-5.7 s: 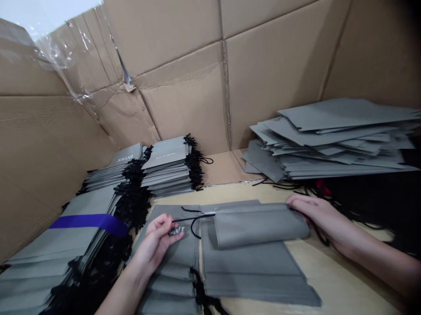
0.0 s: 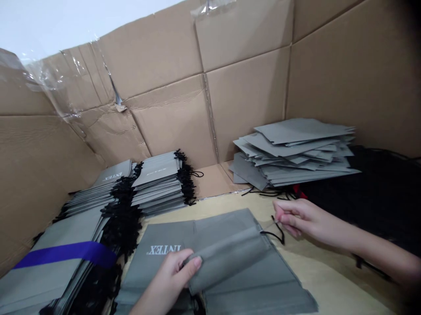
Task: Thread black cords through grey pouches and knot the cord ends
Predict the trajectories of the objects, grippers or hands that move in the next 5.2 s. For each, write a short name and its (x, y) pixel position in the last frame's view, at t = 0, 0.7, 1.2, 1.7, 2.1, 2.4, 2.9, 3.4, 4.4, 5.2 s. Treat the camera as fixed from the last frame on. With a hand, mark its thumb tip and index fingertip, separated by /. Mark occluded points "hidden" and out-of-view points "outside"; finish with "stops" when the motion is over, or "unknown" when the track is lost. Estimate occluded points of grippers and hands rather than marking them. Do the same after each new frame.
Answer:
grey INTEX pouch: (225, 254) (224, 247) (224, 245) (223, 242) (221, 252) (216, 246) (209, 240) (199, 241) (186, 240) (202, 243)
black drawstring cord: (275, 234) (262, 227) (265, 223) (264, 222) (263, 226) (261, 219) (253, 220) (254, 236) (225, 217) (238, 228)
long metal threading needle: (268, 225) (257, 229) (266, 224) (263, 225) (266, 229) (265, 228) (262, 221) (262, 221) (300, 185) (269, 214)
left hand: (203, 258)/(188, 275) (198, 267)/(204, 274) (206, 269)/(208, 260) (197, 264)/(197, 270) (200, 277)/(189, 302) (202, 287)/(203, 310) (194, 280)/(194, 298) (173, 274)/(167, 285) (166, 273)/(163, 276) (174, 275)/(158, 294)
right hand: (274, 217)/(288, 226) (268, 217)/(277, 230) (275, 218)/(287, 230) (272, 217)/(288, 231) (275, 218)/(291, 231) (273, 218)/(290, 230) (276, 209)/(292, 219) (286, 206)/(302, 214) (339, 180)/(351, 192) (239, 248)/(245, 239)

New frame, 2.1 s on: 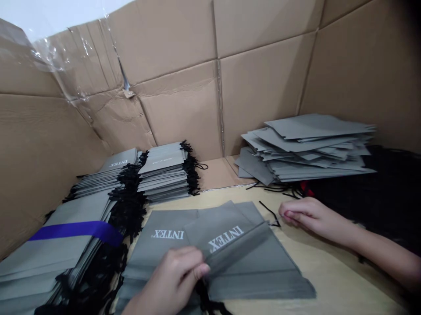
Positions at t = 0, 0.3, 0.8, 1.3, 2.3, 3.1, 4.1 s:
grey INTEX pouch: (227, 238) (222, 233) (214, 227) (204, 227) (190, 226) (207, 230) (204, 230)
black drawstring cord: (272, 217) (270, 210) (261, 211) (260, 227) (229, 208) (244, 218) (253, 232)
long metal threading needle: (276, 220) (274, 219) (270, 213) (270, 213) (313, 180) (281, 205) (281, 205)
left hand: (206, 259)/(195, 280) (207, 268)/(207, 288) (199, 262)/(198, 278) (179, 255)/(173, 264) (171, 254)/(168, 256) (179, 256)/(164, 272) (177, 271)/(178, 267)
right hand: (283, 211)/(297, 225) (280, 212)/(297, 224) (283, 203)/(298, 214) (294, 201)/(310, 210) (354, 178)/(366, 191) (244, 237)/(249, 229) (274, 224)/(266, 218)

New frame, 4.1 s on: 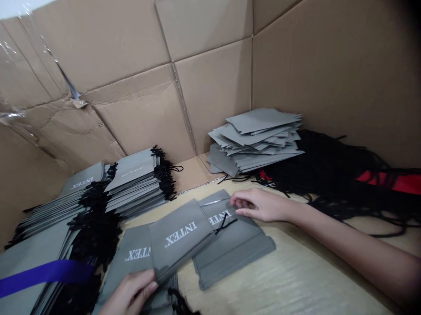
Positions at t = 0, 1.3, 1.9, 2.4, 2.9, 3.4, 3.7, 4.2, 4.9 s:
grey INTEX pouch: (180, 234) (177, 234) (183, 229) (192, 244) (172, 255) (180, 260) (170, 263) (172, 251) (173, 255)
black drawstring cord: (224, 224) (223, 225) (220, 218) (229, 224) (221, 222) (220, 243) (212, 231) (218, 236) (212, 231)
left hand: (155, 286)/(157, 281) (155, 281)/(148, 295) (148, 267)/(142, 264) (221, 228)/(221, 227) (209, 233)/(212, 240) (230, 258)/(231, 251) (210, 233)/(213, 233) (214, 242)/(214, 242) (208, 230)/(214, 247)
right hand: (236, 213)/(231, 209) (233, 215)/(230, 217) (237, 203)/(232, 209) (256, 212)/(245, 220) (236, 206)/(232, 211) (219, 228)/(218, 238) (216, 236)/(228, 252) (215, 226)/(227, 240) (211, 245)/(212, 234)

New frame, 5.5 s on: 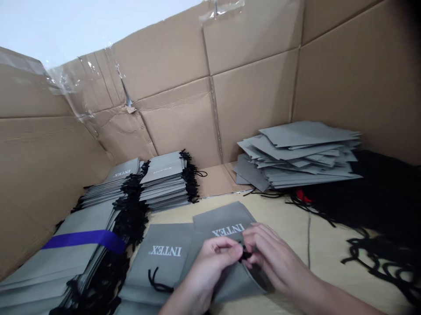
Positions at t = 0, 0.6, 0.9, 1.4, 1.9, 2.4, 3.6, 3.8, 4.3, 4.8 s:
grey INTEX pouch: (214, 267) (215, 272) (213, 275) (210, 280) (201, 285) (204, 290) (204, 294) (203, 291) (201, 291) (200, 282)
black drawstring cord: (245, 254) (247, 264) (252, 277) (252, 282) (137, 308) (136, 302) (248, 282) (250, 286) (238, 261) (240, 258)
left hand: (246, 247)/(244, 253) (250, 268)/(240, 246) (258, 287)/(247, 271) (251, 284)/(244, 268) (250, 299)/(246, 282) outside/(256, 299) (257, 296)/(245, 282) (254, 302)/(245, 283) (245, 262)/(232, 257) (256, 268)/(239, 262)
right hand: (251, 249)/(250, 258) (251, 265)/(245, 273) (256, 274)/(255, 292) (256, 279)/(251, 296) (257, 307)/outside (250, 300)/outside (252, 285)/(250, 294) (251, 288)/(265, 306) (239, 261)/(235, 256) (241, 254)/(244, 257)

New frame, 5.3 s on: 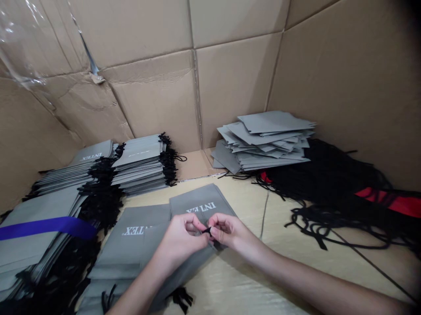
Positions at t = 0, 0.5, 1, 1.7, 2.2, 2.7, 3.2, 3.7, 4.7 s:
grey INTEX pouch: (171, 254) (167, 245) (169, 241) (168, 244) (168, 244) (167, 245) (164, 245) (169, 248) (172, 247)
black drawstring cord: (207, 231) (206, 225) (207, 225) (204, 222) (206, 228) (208, 231) (209, 233) (215, 226) (215, 227)
left hand: (215, 239)/(204, 233) (204, 228)/(203, 227) (204, 230)/(203, 231) (200, 224)/(202, 224) (201, 229)/(206, 227) (204, 230)/(208, 230) (204, 232)/(206, 231) (210, 232)/(211, 237) (211, 232)/(213, 237)
right hand: (209, 228)/(211, 230) (207, 223)/(210, 226) (211, 223)/(213, 229) (211, 221)/(209, 226) (209, 230)/(211, 227) (208, 230)/(211, 229) (210, 228)/(214, 235) (218, 215)/(214, 224) (219, 215)/(221, 225)

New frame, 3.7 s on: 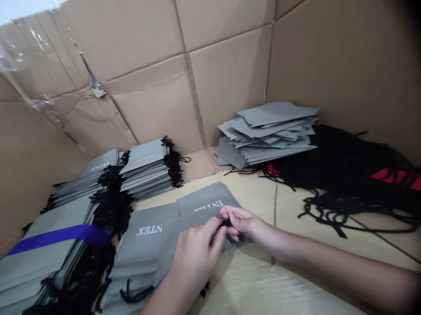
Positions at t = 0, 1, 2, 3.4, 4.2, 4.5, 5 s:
grey INTEX pouch: (181, 248) (184, 247) (183, 245) (193, 228) (190, 241) (188, 236) (192, 236)
black drawstring cord: (225, 223) (225, 223) (230, 228) (232, 228) (229, 231) (224, 231) (222, 243)
left hand: (221, 229)/(223, 234) (222, 229)/(225, 234) (221, 233)/(226, 236) (213, 231)/(217, 250) (227, 237)/(222, 253) (228, 238)/(224, 233) (232, 241)/(224, 258)
right hand: (226, 211)/(224, 220) (228, 211)/(231, 222) (225, 215)/(238, 225) (229, 206)/(250, 226) (231, 212)/(246, 229) (225, 213)/(235, 235) (229, 222)/(241, 240)

